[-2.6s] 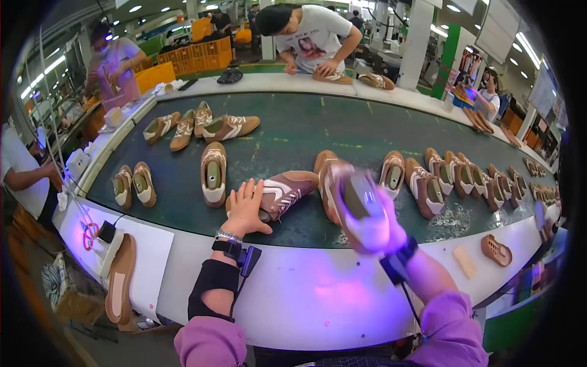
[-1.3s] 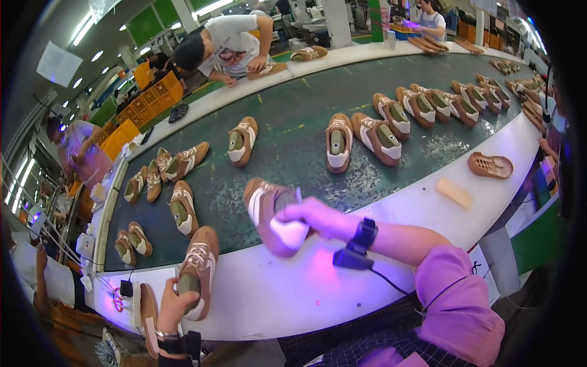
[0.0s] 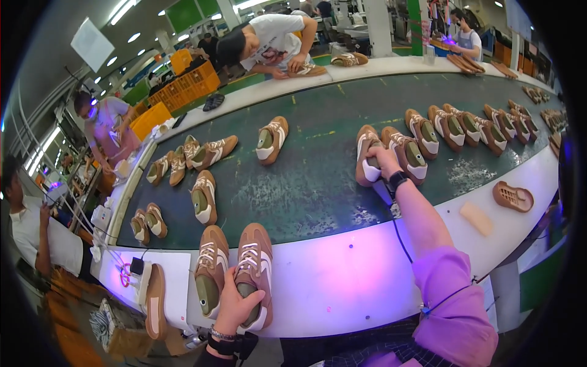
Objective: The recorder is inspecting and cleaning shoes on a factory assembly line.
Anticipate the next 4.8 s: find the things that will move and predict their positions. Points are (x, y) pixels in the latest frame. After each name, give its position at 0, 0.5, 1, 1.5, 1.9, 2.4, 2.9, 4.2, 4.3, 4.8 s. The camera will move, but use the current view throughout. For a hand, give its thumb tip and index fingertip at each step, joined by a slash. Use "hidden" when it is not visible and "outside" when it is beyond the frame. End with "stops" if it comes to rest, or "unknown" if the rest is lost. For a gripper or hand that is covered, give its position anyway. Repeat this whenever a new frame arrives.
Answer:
brown sneaker with white stripes: (254, 274) (292, 275) (317, 257) (320, 251) (322, 250) (334, 209) (312, 216) (320, 219) stops
brown sneaker with white stripes: (369, 156) (363, 246) (353, 246) (374, 235) (384, 237) (394, 201) (411, 196) (415, 201) stops
thin white pen: hidden hidden hidden (410, 203) (418, 195) (426, 186) hidden hidden hidden hidden
left hand: (262, 294)/(237, 268) (302, 293)/(273, 266) (287, 225)/(287, 227) (306, 225)/(294, 210) (315, 266)/(315, 229) (307, 209)/(327, 195) (304, 218)/(312, 208) (315, 223)/(324, 213) (315, 223)/(323, 213) (307, 216)/(320, 203)
right hand: (368, 153)/(369, 152) (368, 271)/(383, 239) (366, 203)/(371, 210) (377, 205)/(374, 192) (403, 253)/(370, 214) (409, 181)/(383, 182) (419, 192)/(403, 189) (419, 199)/(403, 198) (419, 200)/(404, 197) (422, 200)/(408, 195)

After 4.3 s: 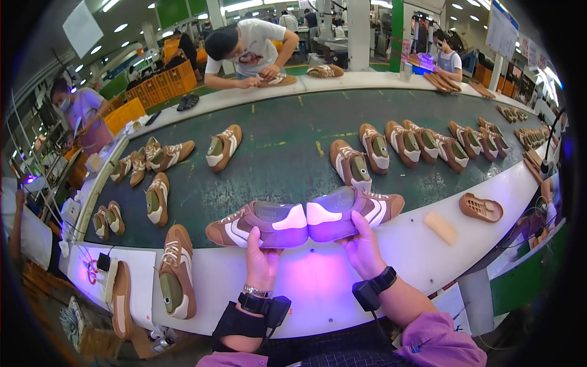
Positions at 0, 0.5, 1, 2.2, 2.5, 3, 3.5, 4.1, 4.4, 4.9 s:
brown sneaker with white stripes: (259, 226) (261, 222) (246, 196) stops
brown sneaker with white stripes: (353, 213) (352, 214) (328, 234) (298, 129) stops
brown sneaker with white stripes: (350, 165) (350, 165) (350, 165) (350, 165) (350, 165) (350, 165) (346, 167) (298, 218) (294, 229) (308, 230)
thin white pen: hidden hidden (360, 223) (279, 144) (273, 197) (342, 219) (357, 200) (374, 179) (381, 187) (394, 202)
left hand: (254, 228)/(265, 220) (247, 221)/(262, 210) (254, 214)/(238, 211) (263, 221)/(246, 211) (259, 211)/(238, 194) (316, 228)/(293, 197) (297, 217)/(285, 205) (273, 218)/(291, 207) (272, 226)/(294, 218) (297, 230)/(318, 227)
right hand: (357, 212)/(344, 209) (360, 212)/(349, 207) (343, 223)/(320, 224) (295, 143)/(298, 141) (288, 191)/(289, 188) (332, 211)/(343, 213) (347, 174)/(356, 169) (354, 176)/(356, 171) (363, 148)/(373, 147) (396, 166)/(386, 164)

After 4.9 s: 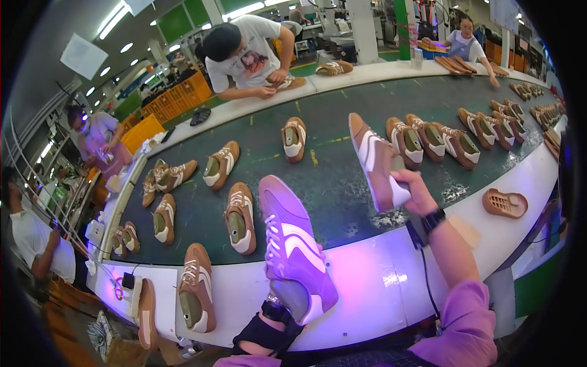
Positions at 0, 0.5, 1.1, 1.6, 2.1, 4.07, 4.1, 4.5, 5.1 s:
brown sneaker with white stripes: (295, 250) (319, 261) (322, 260) (302, 253) (295, 260) (308, 240) stops
brown sneaker with white stripes: (376, 163) (369, 255) (376, 232) (363, 248) (357, 254) (404, 217) (404, 216) (403, 216) (408, 218)
thin white pen: (386, 219) (400, 239) hidden hidden hidden hidden hidden hidden hidden
left hand: (283, 250)/(307, 245) (302, 254)/(319, 254) (297, 252)/(315, 250) (280, 259)/(297, 244) (276, 256)/(282, 266) (299, 246)/(307, 235) (299, 246)/(307, 235) (300, 245)/(307, 234) (305, 247)/(310, 236)
right hand: (396, 173)/(385, 172) (402, 259)/(369, 232) (398, 232)/(377, 219) (384, 277)/(376, 221) (388, 272)/(358, 229) (417, 211)/(400, 206) stops

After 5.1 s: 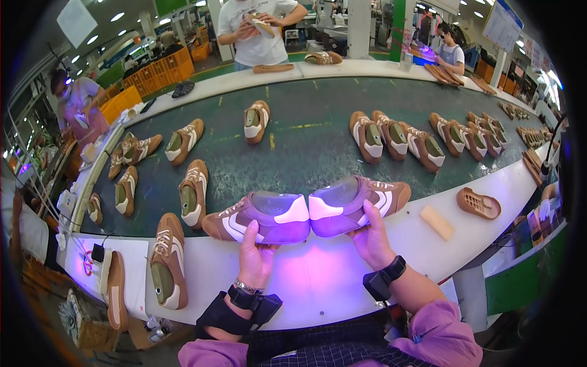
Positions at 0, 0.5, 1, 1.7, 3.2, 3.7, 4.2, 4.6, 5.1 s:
brown sneaker with white stripes: (169, 261) (169, 261) (172, 261) (125, 286) (283, 226) (293, 228) (297, 223) (301, 227) (305, 225)
brown sneaker with white stripes: (259, 218) (252, 246) (195, 268) stops
brown sneaker with white stripes: (358, 206) (348, 224) (336, 238) (222, 283) (348, 216) (350, 226) (362, 256) stops
thin white pen: hidden hidden hidden hidden hidden hidden (382, 212) (344, 183) (412, 206)
left hand: (253, 223)/(260, 213) (232, 241)/(254, 230) (166, 270)/(149, 259) (120, 316)/(138, 280) (265, 244)/(293, 220) (275, 248)/(300, 223) (279, 241)/(306, 216) (287, 239)/(311, 218) (280, 224)/(314, 214)
right hand: (368, 202)/(353, 196) (369, 208)/(344, 202) (354, 221)/(323, 225) (229, 273)/(217, 275) (364, 211)/(336, 202) (370, 225)/(334, 215) (367, 222)/(366, 225) (311, 172)/(304, 177) (423, 201)/(433, 185)

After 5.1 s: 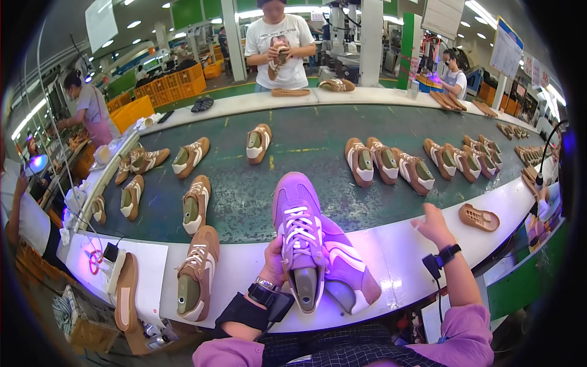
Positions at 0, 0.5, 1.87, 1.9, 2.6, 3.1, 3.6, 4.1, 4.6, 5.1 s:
brown sneaker with white stripes: (299, 239) (302, 239) (290, 230) (290, 230) (287, 231) (277, 229) (291, 232) (296, 229) stops
thin white pen: (399, 225) (431, 236) (400, 245) (401, 245) (416, 267) (437, 309) (432, 269) (372, 272) hidden hidden
left hand: (276, 235)/(307, 229) (278, 228)/(314, 231) (266, 221)/(296, 219) (267, 220)/(296, 219) (269, 219)/(301, 225) (284, 220)/(312, 236) (273, 224)/(298, 223) (277, 222)/(305, 221) (282, 222)/(304, 220) (283, 221)/(304, 219)
right hand: (412, 221)/(422, 207) (429, 233)/(436, 222) (391, 240)/(395, 223) (392, 240)/(395, 223) (413, 256)/(417, 245) (443, 288)/(446, 282) (422, 243)/(421, 238) (346, 263)/(343, 253) outside/(474, 364) outside

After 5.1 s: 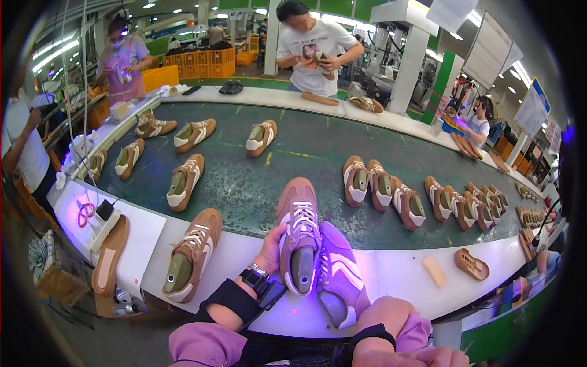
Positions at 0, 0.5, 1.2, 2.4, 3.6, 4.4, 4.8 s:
brown sneaker with white stripes: (299, 235) (297, 236) (295, 233) (294, 228) (325, 155) (323, 152) (314, 158)
thin white pen: hidden hidden (348, 206) (346, 224) (358, 237) (359, 240) (361, 242)
left hand: (285, 222)/(305, 226) (283, 223)/(303, 226) (283, 220)/(308, 222) (270, 223)/(308, 241) (342, 166)/(318, 146) (332, 156)/(332, 152) (332, 152)/(331, 144)
right hand: outside outside (346, 201)/(348, 205) (333, 222)/(337, 223) (344, 232)/(347, 234) (348, 234)/(351, 237) (350, 236)/(353, 239)

